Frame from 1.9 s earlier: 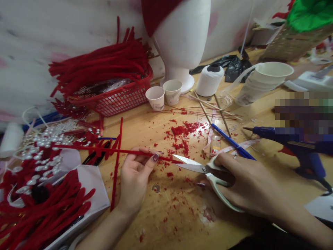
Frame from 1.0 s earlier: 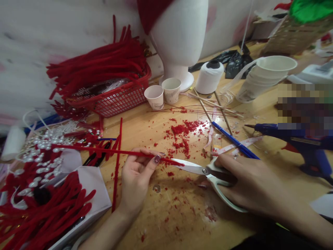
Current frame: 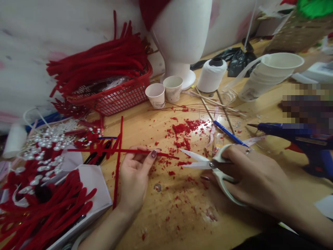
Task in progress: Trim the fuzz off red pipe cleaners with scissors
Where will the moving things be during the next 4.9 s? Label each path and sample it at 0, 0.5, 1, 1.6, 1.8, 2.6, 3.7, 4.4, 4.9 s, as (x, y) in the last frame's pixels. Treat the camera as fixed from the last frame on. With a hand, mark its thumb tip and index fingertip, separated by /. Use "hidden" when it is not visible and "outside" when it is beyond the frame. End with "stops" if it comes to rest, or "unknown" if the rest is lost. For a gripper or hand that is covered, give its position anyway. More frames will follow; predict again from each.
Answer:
white-handled scissors: (213, 165) (208, 167) (208, 168) (206, 168) (207, 169) (207, 171) stops
red pipe cleaner: (127, 151) (130, 152) (128, 156) (131, 155) (134, 154) (134, 154) (138, 153) (139, 154) (136, 157)
left hand: (154, 151)/(146, 150) (158, 155)/(150, 153) (158, 156)/(150, 156) (163, 156)/(153, 157) (163, 155)/(153, 155) (161, 155)/(152, 155) (162, 155)/(153, 155) (162, 155)/(153, 155) (166, 158)/(156, 159)
right hand: (216, 169)/(224, 168) (216, 170)/(221, 168) (216, 168)/(224, 171) (216, 170)/(221, 169) (215, 169)/(221, 169) (212, 174)/(224, 175) (211, 174)/(224, 174) (216, 174)/(224, 175) (214, 173)/(224, 174)

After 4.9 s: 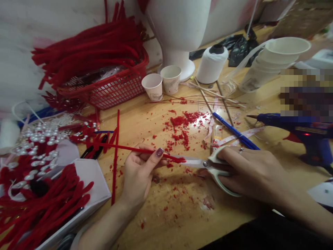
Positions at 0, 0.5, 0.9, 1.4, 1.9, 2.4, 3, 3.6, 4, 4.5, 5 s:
red pipe cleaner: (133, 149) (134, 148) (128, 148) (107, 155) (107, 155) (123, 150) (129, 148) (130, 148) (123, 148) (126, 151) (133, 150)
left hand: (164, 150)/(153, 151) (161, 149)/(153, 150) (156, 147)/(148, 148) (156, 152)/(148, 151) (157, 152)/(149, 151) (158, 151)/(149, 151) (158, 149)/(150, 149) (159, 147)/(153, 146) (157, 148)/(155, 148) (160, 152)/(157, 151) (164, 150)/(158, 150)

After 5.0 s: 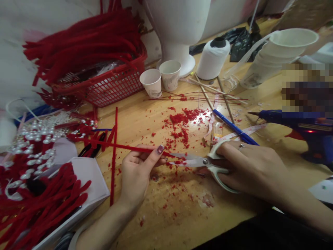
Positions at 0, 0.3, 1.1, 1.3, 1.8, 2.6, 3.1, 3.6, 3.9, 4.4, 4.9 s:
white-handled scissors: (206, 162) (206, 160) (209, 159) (209, 160) (208, 161) (207, 161) (216, 155) (212, 154) (206, 157) (208, 154) (234, 150)
red pipe cleaner: (131, 148) (131, 147) (106, 153) (107, 157) (109, 158) (109, 156) (131, 147) (135, 149) (126, 145) (131, 152) (137, 154)
left hand: (163, 148)/(157, 148) (163, 149)/(156, 148) (159, 152)/(156, 151) (160, 154)/(158, 153) (162, 154)/(160, 153) (163, 155)/(160, 154) (158, 149)/(155, 149) (170, 152)/(167, 160) (167, 153)/(163, 157) (169, 155)/(166, 164) (166, 154)/(164, 157)
right hand: (210, 164)/(223, 162) (217, 160)/(223, 162) (208, 169)/(224, 162) (209, 169)/(223, 162) (208, 167)/(222, 162) (208, 168)/(219, 161) (211, 163)/(228, 159) (195, 176)/(205, 160) (189, 182)/(202, 167) (192, 179)/(205, 162) (212, 168)/(230, 159)

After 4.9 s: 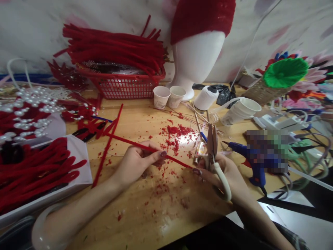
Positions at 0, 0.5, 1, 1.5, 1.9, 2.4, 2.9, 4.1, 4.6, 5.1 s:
white-handled scissors: (213, 160) (202, 169) (196, 170) (197, 171) (198, 171) (204, 166) (197, 167) (195, 169) (200, 165) (195, 169)
red pipe cleaner: (140, 146) (127, 144) (130, 143) (132, 143) (134, 142) (136, 143) (142, 144) (145, 144) (146, 142) (133, 146)
left hand: (166, 152)/(162, 155) (161, 149)/(159, 154) (161, 150)/(157, 152) (159, 149)/(156, 150) (162, 149)/(157, 150) (160, 146)/(155, 148) (163, 147)/(155, 152) (166, 148)/(157, 152) (166, 147)/(156, 150) (163, 154)/(159, 155)
right hand: (196, 171)/(209, 167) (205, 176)/(210, 170) (197, 177)/(202, 170) (197, 178)/(205, 173) (198, 175)/(209, 175) (204, 173)/(217, 171) (198, 170)/(206, 168) (196, 172)/(205, 169) (199, 172)/(211, 170) (194, 174)/(204, 169)

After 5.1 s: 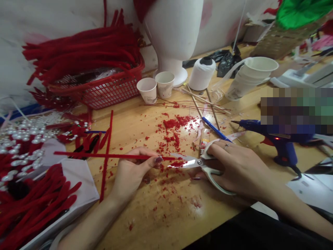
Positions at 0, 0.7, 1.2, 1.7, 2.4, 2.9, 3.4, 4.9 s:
white-handled scissors: (200, 162) (198, 164) (199, 165) (199, 164) (200, 165) (201, 164) (213, 155) (201, 163)
red pipe cleaner: (124, 156) (127, 158) (136, 152) (130, 153) (132, 153) (135, 151) (122, 149) (103, 158)
left hand: (159, 156)/(155, 158) (164, 160)/(161, 162) (160, 156)/(159, 159) (159, 154)/(154, 154) (158, 154)/(154, 154) (158, 156)/(154, 154) (152, 149)/(149, 146) (124, 146)/(123, 142)
right hand: (201, 169)/(211, 161) (201, 168)/(207, 162) (201, 167)/(210, 165) (204, 167)/(209, 161) (205, 165)/(215, 166) (206, 163)/(215, 165) (222, 160)/(225, 154) (214, 156)/(213, 177)

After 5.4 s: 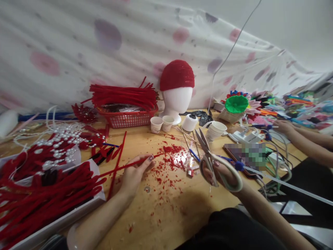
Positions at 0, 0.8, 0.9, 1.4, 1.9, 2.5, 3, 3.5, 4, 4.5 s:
white-handled scissors: (210, 156) (189, 177) (187, 178) (185, 179) (185, 180) (186, 180) (196, 175) (188, 172) (204, 170) (187, 179)
red pipe cleaner: (130, 165) (142, 160) (142, 159) (143, 157) (144, 157) (144, 158) (143, 157) (129, 156) (130, 156) (136, 156)
left hand: (151, 159)/(150, 156) (158, 167)/(153, 162) (157, 167)/(153, 162) (159, 166)/(153, 163) (159, 164)/(153, 162) (159, 164)/(153, 163) (159, 163)/(154, 161) (149, 153)/(146, 153) (153, 157)/(152, 156) (159, 161)/(158, 162)
right hand: (212, 164)/(208, 172) (193, 182)/(196, 177) (191, 182)/(194, 177) (189, 184)/(193, 180) (189, 182)/(195, 182) (191, 180)/(196, 182) (196, 180)/(200, 175) (199, 167)/(195, 186) (201, 181)/(200, 179) (190, 187)/(193, 182)

